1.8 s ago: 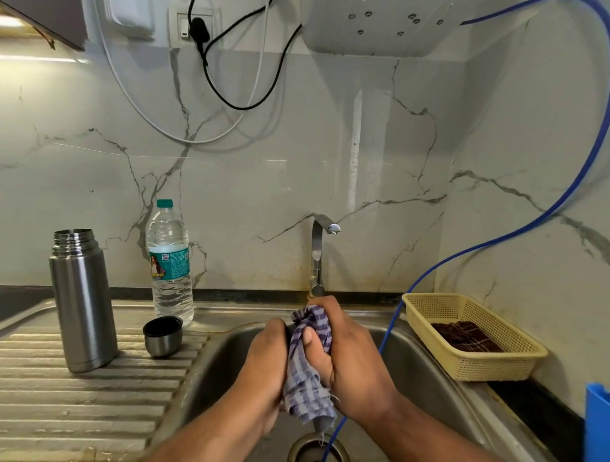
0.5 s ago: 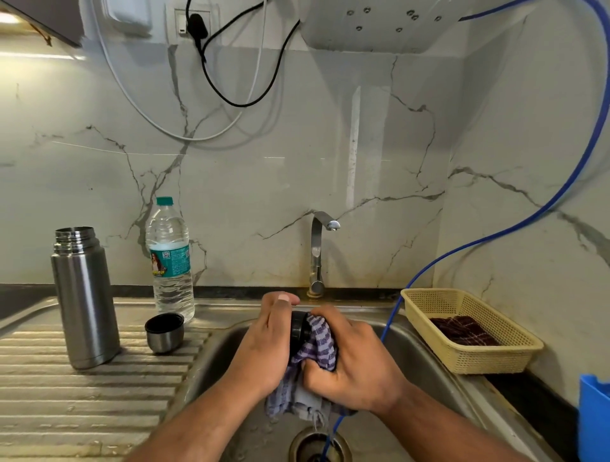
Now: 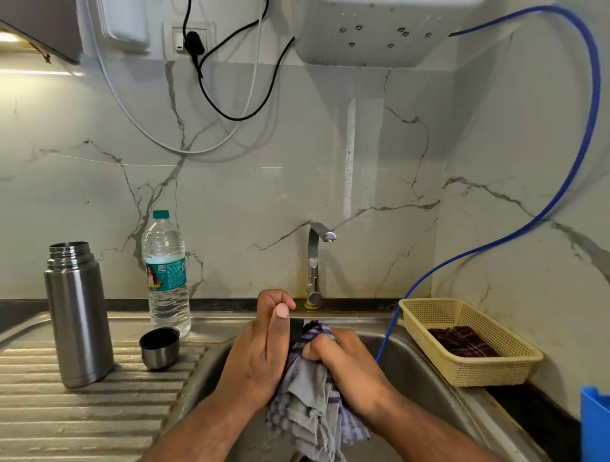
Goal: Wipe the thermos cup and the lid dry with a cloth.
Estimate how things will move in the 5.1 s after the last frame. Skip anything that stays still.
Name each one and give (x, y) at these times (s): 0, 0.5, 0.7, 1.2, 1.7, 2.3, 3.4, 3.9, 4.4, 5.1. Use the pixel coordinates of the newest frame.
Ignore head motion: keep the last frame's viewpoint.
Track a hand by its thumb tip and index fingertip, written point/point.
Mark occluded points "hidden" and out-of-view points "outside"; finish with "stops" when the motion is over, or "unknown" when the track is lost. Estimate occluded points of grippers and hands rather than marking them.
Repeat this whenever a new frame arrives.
purple checked cloth: (313, 391) (327, 368) (324, 374) (327, 371) (329, 355) (330, 392) (296, 345) (296, 347) (309, 344) (337, 380)
black thermos stopper lid: (296, 331) (311, 330) (312, 324) (314, 331) (309, 341) (312, 325) hidden hidden (292, 353) (308, 341)
left hand: (285, 305)/(292, 306) (308, 315)/(325, 341) (313, 327)/(328, 335) (311, 331)/(332, 328) (307, 321)/(325, 348) (315, 346)/(319, 318) (287, 324)/(308, 329) (281, 319)/(303, 320) (284, 317)/(309, 327) (289, 316)/(308, 312)
right hand: (303, 348)/(316, 358) (316, 355)/(328, 328) (316, 341)/(315, 330) (318, 356)/(326, 336) (315, 363)/(325, 335) (322, 358)/(301, 359) (290, 348)/(285, 327) (284, 340)/(287, 322) (300, 322)/(303, 307) (321, 326)/(318, 323)

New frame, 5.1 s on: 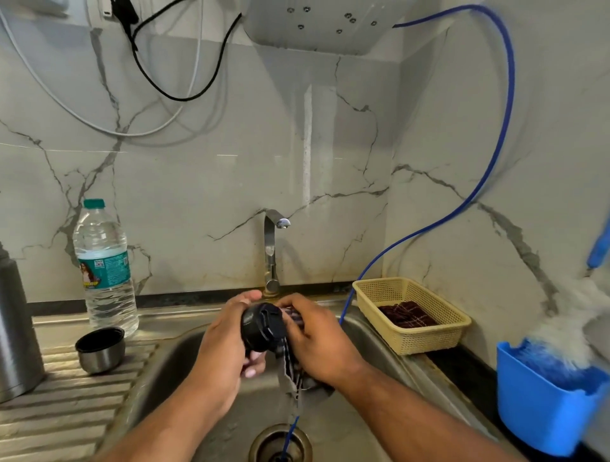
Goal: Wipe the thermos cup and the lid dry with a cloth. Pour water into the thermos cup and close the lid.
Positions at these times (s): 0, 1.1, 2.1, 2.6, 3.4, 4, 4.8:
purple checked cloth: (294, 362) (405, 303) stops
black thermos stopper lid: (263, 327) (265, 335) hidden hidden (74, 370) stops
clear plastic water bottle: (105, 270) (105, 270) (105, 270) (105, 270) (105, 270) (105, 270) (78, 148)
green bottle cap: (93, 204) (93, 204) (93, 204) (93, 204) (93, 204) (93, 204) (101, 102)
left hand: (243, 304)/(263, 298) (284, 353)/(273, 334) unknown
right hand: (276, 311)/(273, 308) (338, 318)/(333, 300) unknown

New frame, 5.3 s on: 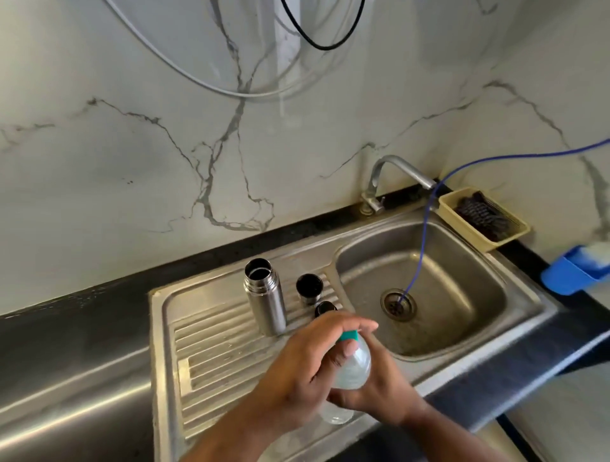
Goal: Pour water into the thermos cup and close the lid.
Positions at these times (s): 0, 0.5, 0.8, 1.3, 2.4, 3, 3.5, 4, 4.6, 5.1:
steel thermos flask: (266, 298) (266, 298) (266, 298) (266, 298) (266, 298) (266, 298) (319, 368) (341, 377) stops
clear plastic water bottle: (345, 375) (332, 373) (328, 369) (331, 375) (332, 379) (331, 376) (398, 350) (427, 338) (430, 343) (440, 346)
green bottle cap: (349, 335) (334, 341) (328, 341) (323, 345) hidden hidden (218, 362) stops
left hand: (351, 339)/(370, 319) (349, 354)/(351, 321) (368, 357)/(341, 317) (351, 344)/(340, 333) (219, 360)/(218, 321) (291, 300)/(235, 258) (351, 390)/(327, 341) (375, 401)/(355, 355) (372, 402)/(355, 356) (372, 403)/(350, 353)
right hand: (323, 384)/(338, 335) (314, 382)/(325, 327) (309, 391)/(319, 330) (310, 395)/(320, 342) (314, 408)/(322, 344) (310, 412)/(318, 349) (377, 367)/(385, 336) (418, 375)/(411, 310) (424, 373)/(397, 307) (435, 380)/(406, 313)

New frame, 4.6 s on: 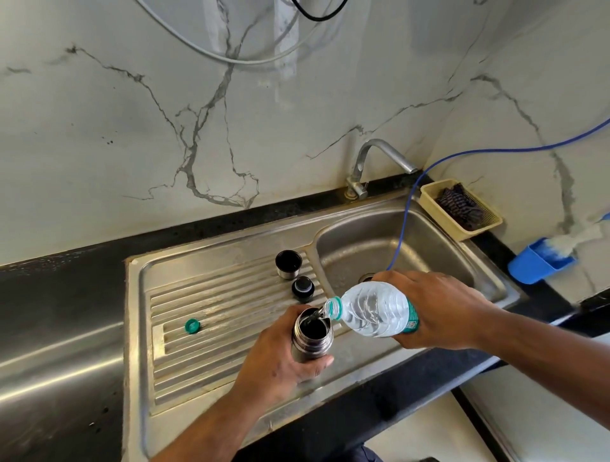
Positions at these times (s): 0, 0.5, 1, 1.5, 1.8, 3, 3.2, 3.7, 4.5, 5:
clear plastic water bottle: (396, 311) (404, 314) (410, 313) (410, 313) (407, 314) (410, 319) (412, 321) (415, 317) (411, 315) (412, 309)
right hand: (386, 336)/(367, 276) (396, 342)/(374, 281) (401, 342)/(379, 278) (400, 340)/(378, 275) (400, 342)/(377, 278) (403, 345)/(376, 280) (405, 347)/(378, 284) (408, 344)/(381, 280) (401, 339)/(373, 273) (401, 333)/(373, 267)

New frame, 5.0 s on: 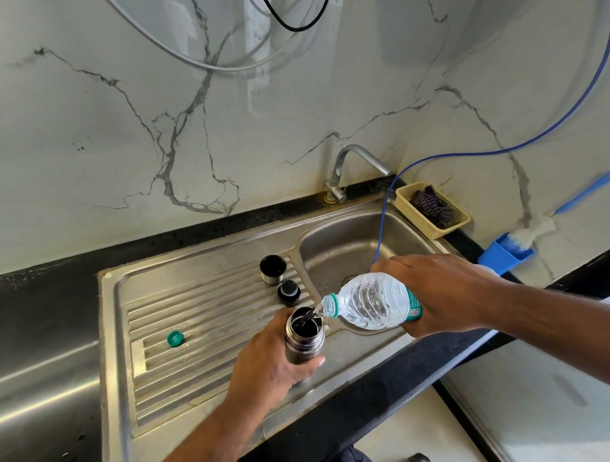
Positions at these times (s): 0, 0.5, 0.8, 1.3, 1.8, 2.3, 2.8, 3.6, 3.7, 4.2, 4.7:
clear plastic water bottle: (399, 302) (400, 301) (401, 304) (402, 306) (401, 306) (408, 305) (415, 299) stops
right hand: (390, 325)/(360, 264) (391, 325)/(362, 264) (393, 330)/(363, 268) (394, 331)/(365, 269) (394, 332)/(364, 269) (402, 330)/(371, 270) (407, 329)/(377, 264) (409, 330)/(377, 264) (408, 329)/(377, 265) (408, 328)/(375, 261) (407, 326)/(374, 257)

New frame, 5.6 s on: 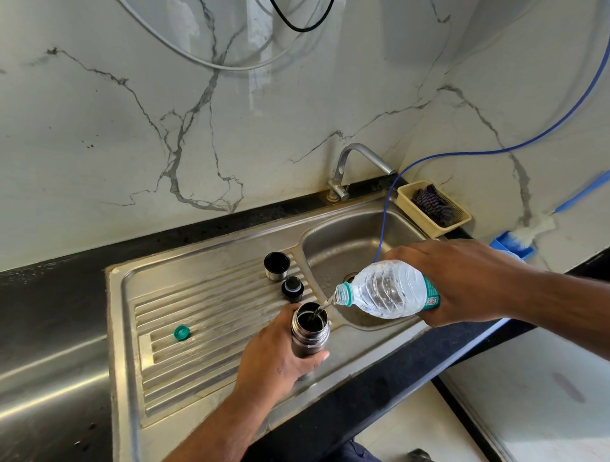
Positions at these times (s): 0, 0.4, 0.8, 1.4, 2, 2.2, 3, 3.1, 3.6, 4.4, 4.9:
clear plastic water bottle: (417, 290) (417, 290) (416, 290) (415, 288) (411, 287) (411, 287) (412, 289) (412, 289) (402, 291) (367, 310) (363, 314)
left hand: (332, 356)/(311, 314) (332, 357)/(311, 313) (333, 357)/(311, 315) (333, 356)/(310, 314) (332, 356)/(310, 314) (332, 355)/(310, 314) (332, 356)/(310, 315) (332, 356)/(310, 314) (333, 357)/(310, 313) (333, 358)/(313, 315) (268, 314)/(265, 305)
right hand: (407, 320)/(376, 252) (407, 320)/(377, 253) (407, 319)/(376, 252) (404, 319)/(374, 252) (401, 316)/(371, 249) (401, 316)/(371, 250) (403, 317)/(371, 253) (403, 317)/(371, 254) (396, 322)/(367, 258) (348, 327)/(365, 291) (344, 336)/(359, 297)

